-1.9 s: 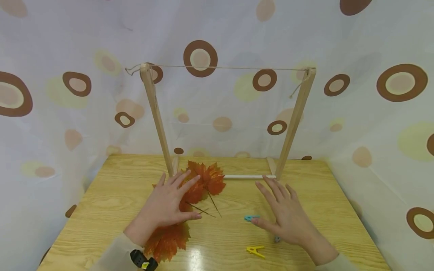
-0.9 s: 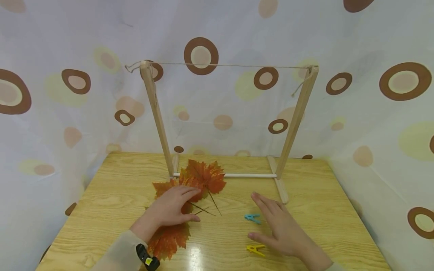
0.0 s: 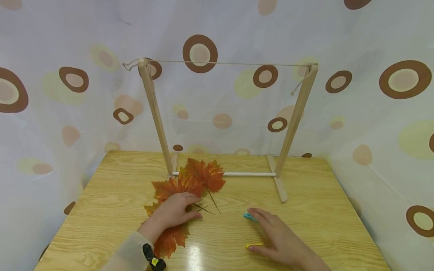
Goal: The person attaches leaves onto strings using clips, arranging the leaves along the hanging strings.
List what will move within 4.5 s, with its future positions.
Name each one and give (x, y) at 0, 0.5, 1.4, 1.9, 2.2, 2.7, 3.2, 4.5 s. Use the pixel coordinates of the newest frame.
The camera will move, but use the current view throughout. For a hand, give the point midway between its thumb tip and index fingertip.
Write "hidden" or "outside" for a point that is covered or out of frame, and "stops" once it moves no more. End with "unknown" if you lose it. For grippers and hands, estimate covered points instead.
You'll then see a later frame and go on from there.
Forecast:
orange maple leaf: (168, 236) (168, 236) (160, 227) (158, 226) (157, 224) (156, 218) (158, 219) (170, 218)
yellow clip: (254, 247) (254, 247) (254, 247) (253, 244) (254, 238) (257, 226) (258, 223) (258, 198)
left hand: (208, 205) (208, 205) (208, 205) (205, 203) (204, 202) (203, 200) (202, 198) (205, 181)
right hand: (252, 224) (254, 233) (255, 244) (256, 243) (256, 236) (259, 223) (259, 218) (260, 197)

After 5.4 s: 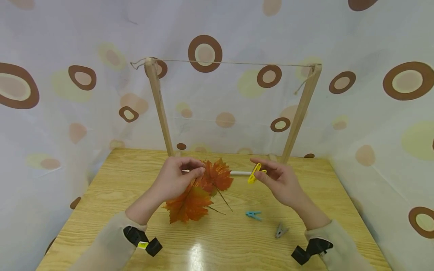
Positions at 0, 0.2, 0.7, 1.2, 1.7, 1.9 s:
orange maple leaf: (187, 204) (188, 202) (191, 195) (193, 185) (198, 169) (199, 164)
yellow clip: (256, 173) (256, 167) (256, 147) (248, 136) (241, 121) (239, 113)
left hand: (211, 169) (212, 166) (213, 157) (213, 144) (215, 129) (214, 123)
right hand: (256, 167) (256, 163) (256, 139) (245, 134) (240, 116) (237, 106)

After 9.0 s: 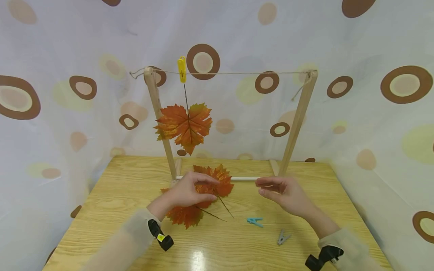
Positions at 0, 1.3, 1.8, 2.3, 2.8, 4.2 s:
orange maple leaf: (186, 209) (186, 209) (186, 209) (185, 198) (181, 204) (184, 220)
blue clip: (254, 222) (254, 222) (254, 222) (256, 218) (260, 215) (257, 197)
left hand: (224, 189) (223, 209) (224, 212) (224, 212) (223, 204) (227, 192)
right hand: (262, 185) (261, 215) (261, 217) (262, 215) (266, 213) (259, 196)

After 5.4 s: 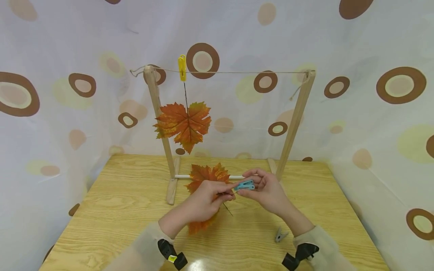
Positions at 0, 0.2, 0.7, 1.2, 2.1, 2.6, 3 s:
orange maple leaf: (201, 212) (204, 212) (216, 206) (219, 194) (223, 168) (225, 150) (225, 138)
blue clip: (245, 185) (244, 184) (241, 177) (245, 165) (256, 129) (255, 102) (246, 72)
left hand: (241, 189) (241, 187) (238, 182) (235, 168) (238, 132) (237, 114) (238, 101)
right hand: (245, 183) (244, 182) (243, 171) (245, 161) (257, 123) (257, 98) (247, 69)

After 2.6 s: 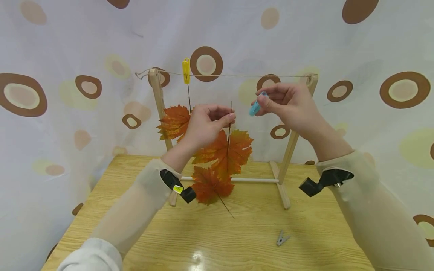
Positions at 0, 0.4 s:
orange maple leaf: (227, 152) (227, 140)
blue clip: (258, 105) (249, 76)
left hand: (239, 116) (240, 104)
right hand: (259, 101) (250, 72)

